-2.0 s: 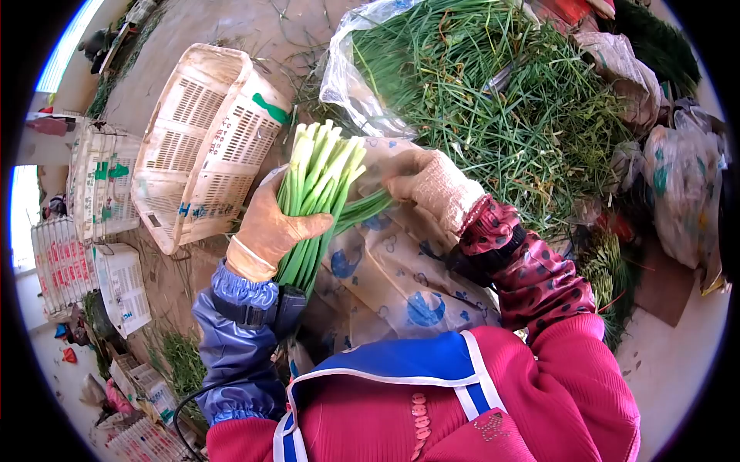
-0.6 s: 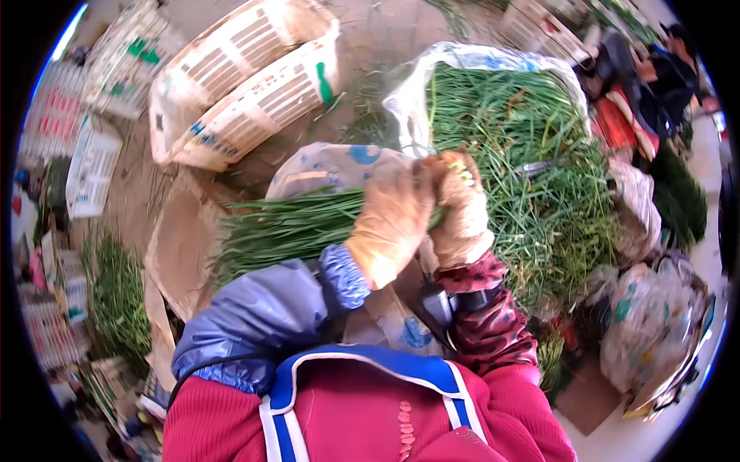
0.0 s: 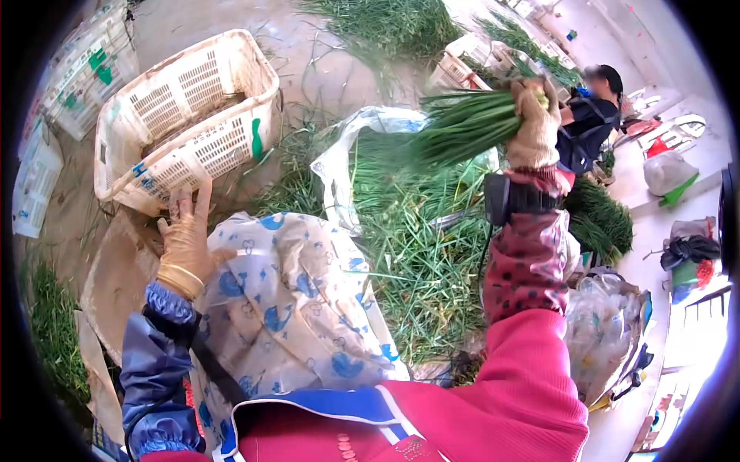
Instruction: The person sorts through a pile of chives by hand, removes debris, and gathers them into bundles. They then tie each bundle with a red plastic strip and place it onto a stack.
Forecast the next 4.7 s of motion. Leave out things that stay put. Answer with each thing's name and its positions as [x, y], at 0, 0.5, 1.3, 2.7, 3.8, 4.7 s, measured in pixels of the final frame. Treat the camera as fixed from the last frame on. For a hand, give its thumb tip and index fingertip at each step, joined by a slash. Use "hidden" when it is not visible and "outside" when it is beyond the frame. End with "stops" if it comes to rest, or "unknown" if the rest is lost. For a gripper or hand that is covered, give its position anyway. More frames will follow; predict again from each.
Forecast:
bunch of trimmed chives: [462, 125] [437, 131] [318, 208] [137, 226] [188, 209] [176, 210]
left hand: [225, 259]/[203, 179] [425, 213]/[429, 159] [339, 118]/[288, 40] [136, 217]/[140, 200] [160, 386]/[162, 385] [140, 347]/[142, 350]
right hand: [516, 86]/[531, 76] [516, 81]/[531, 71] [192, 5]/outside [171, 266]/[147, 202] [200, 233]/[188, 190] [186, 236]/[182, 192]

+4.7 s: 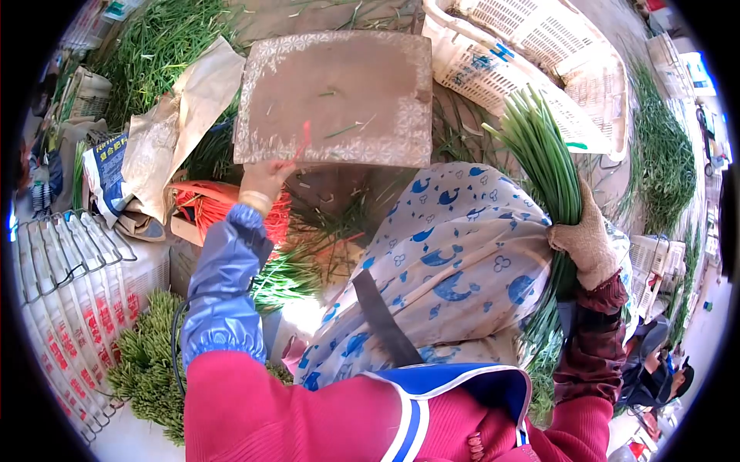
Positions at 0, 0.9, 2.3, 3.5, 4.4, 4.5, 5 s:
bunch of trimmed chives: [557, 185] [555, 190] [578, 163] [593, 179] [598, 201] [597, 201] [597, 191]
red plastic strip: [303, 144] [324, 107] stops
white plastic basket with green tag: [532, 69] [532, 69] [528, 17] hidden [613, 93] stops
brown patterned board: [335, 99] [335, 98] hidden [457, 100] [326, 98] [337, 99] [370, 97]
small tan plastic crate: [332, 163] [332, 163] [332, 163] [332, 163] [371, 125] [378, 125] [399, 137]
left hand: [294, 167]/[289, 168] [324, 162]/[319, 169] [573, 34]/[564, 37] [554, 212]/[547, 203] [325, 143]/[330, 155] [344, 141]/[346, 155] [402, 135]/[400, 135]
right hand: [554, 230]/[570, 176] [553, 238]/[566, 186] [577, 181]/[583, 159] [586, 191]/[601, 174] [592, 228]/[610, 196] [592, 230]/[609, 198] [594, 218]/[608, 188]

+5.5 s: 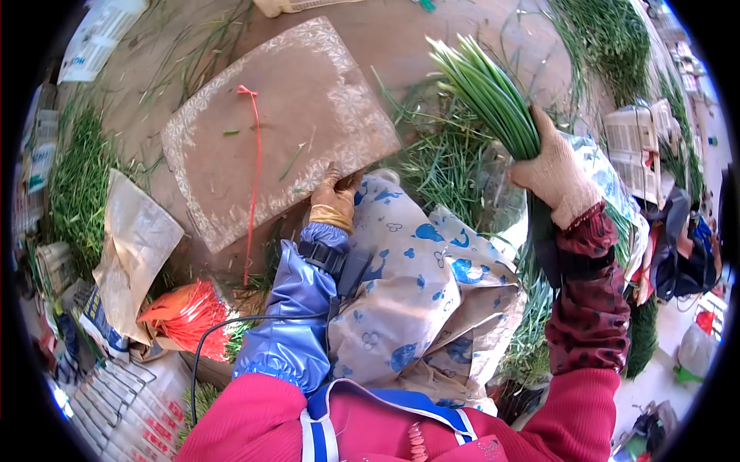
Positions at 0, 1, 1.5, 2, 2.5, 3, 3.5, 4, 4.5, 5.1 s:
bunch of trimmed chives: [515, 127] [373, 147] [360, 156] [360, 152] [310, 141] stops
single chive stalk: hidden [400, 89] [400, 89] [462, 42] [481, 181] [389, 325] [234, 115] hidden hidden hidden
brown patterned board: [280, 129] [291, 106] stops
bundle of red plastic strips: [188, 318] [188, 318] [188, 318] [188, 318] [188, 318] [188, 318] [188, 318] [188, 318] [178, 337] [190, 333]
left hand: [331, 164]/[335, 158] [316, 128]/[306, 103] [331, 117]/[325, 107] [329, 121]/[326, 105] [418, 112]/[429, 96] [351, 246]/[380, 219] [196, 305]/[198, 302] [198, 368]/[199, 363] [185, 330]/[181, 325] [209, 330]/[199, 318]
right hand: [516, 168]/[532, 105] [301, 146]/[296, 121] [413, 121]/[397, 106] [465, 66]/[460, 57] [525, 228]/[510, 211] [429, 315]/[428, 252] [269, 138]/[270, 99] [297, 133]/[281, 92] [509, 173]/[506, 142] [476, 218]/[472, 193]

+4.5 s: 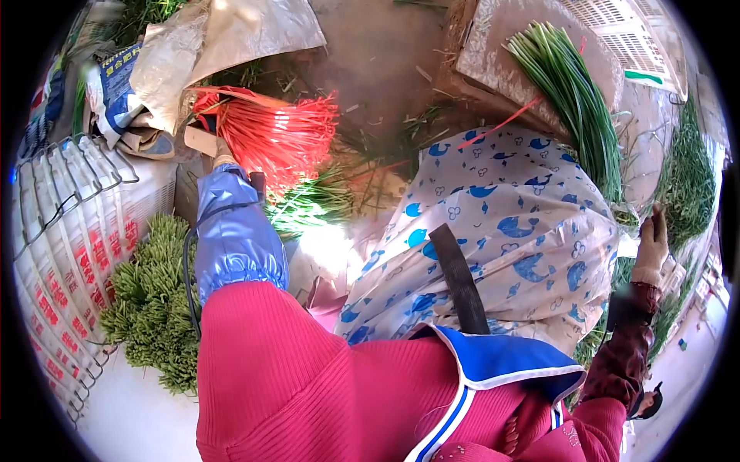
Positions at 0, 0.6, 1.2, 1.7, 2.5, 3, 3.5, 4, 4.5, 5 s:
small bunch of trimmed chives: [310, 202] [310, 202] [310, 202] [310, 202] [310, 202] [295, 188] [292, 193] [265, 210] [240, 155] [719, 173]
bundle of red plastic strips: [275, 133] [318, 137] [364, 83] [347, 96] stops
left hand: [229, 141]/[225, 133] [271, 156]/[266, 136] [296, 59]/[283, 69] [207, 190]/[211, 200] [323, 205]/[327, 211] [323, 173]/[328, 179] [325, 171]/[331, 175] [278, 218]/[289, 214] [266, 183]/[285, 154] [623, 71]/[676, 58]
right hand: [649, 221]/[654, 206] [634, 229]/[637, 215] [626, 242]/[629, 231] [646, 226]/[647, 213] [605, 119]/[597, 103] [580, 119]/[574, 109] [583, 146]/[577, 133] [593, 141]/[587, 129] [461, 192]/[445, 132] [713, 157]/[709, 125]

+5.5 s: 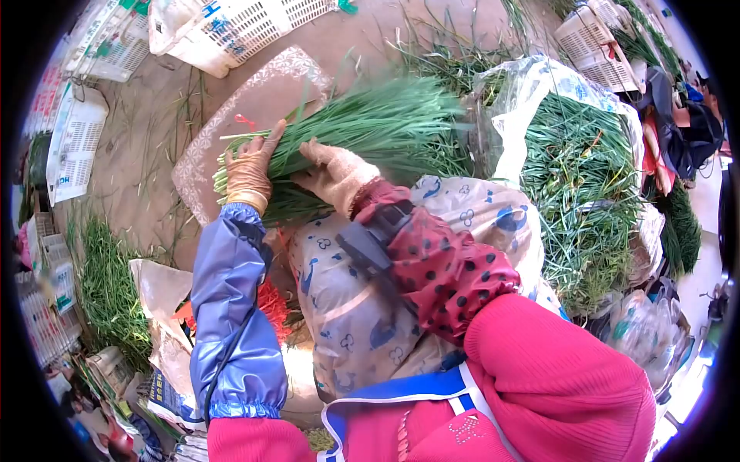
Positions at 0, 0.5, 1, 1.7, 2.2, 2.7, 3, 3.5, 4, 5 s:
bunch of trimmed chives: [295, 199] [322, 150] [277, 160] [282, 157] [283, 162] [334, 135] [321, 127] [319, 129] [316, 134] [327, 138]
left hand: [260, 173]/[284, 123] [270, 164]/[280, 129] [260, 227]/[242, 211] [278, 230]/[263, 204] [276, 183]/[256, 143] [256, 189]/[239, 159] [251, 191]/[236, 144] [240, 191]/[241, 137] [291, 191]/[249, 138] [312, 207]/[258, 148]
right hand: [306, 145]/[299, 144] [272, 209]/[255, 157] [291, 177]/[276, 131] [287, 189]/[267, 136] [268, 153]/[267, 133] [227, 158]/[236, 151] [399, 168]/[397, 140] [607, 240]/[619, 220] [611, 111]/[611, 103] [591, 105]/[585, 85]

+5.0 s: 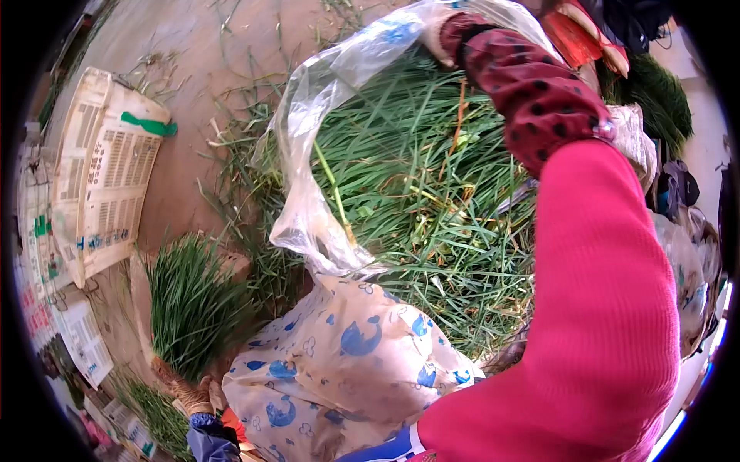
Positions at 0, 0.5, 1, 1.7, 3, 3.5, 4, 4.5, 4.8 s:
bunch of untrimmed chives: hidden [415, 60] [424, 123] [432, 140] [395, 164] [403, 174] [396, 168] [418, 284] [437, 256]
left hand: [213, 373]/[160, 357] [202, 374]/[152, 366] [280, 327]/[205, 260] [467, 167]/[453, 186] [431, 184]/[432, 180] [456, 198]/[447, 201] [438, 215]/[441, 211] [446, 354]/[465, 282] [464, 339]/[476, 321]
right hand: [442, 51]/[419, 30] [458, 56]/[444, 43] [434, 142]/[431, 128] [505, 160]/[515, 124] [514, 218]/[513, 201] [469, 243]/[472, 229] [492, 231]/[497, 205] [457, 151]/[458, 131] [517, 236]/[495, 218]

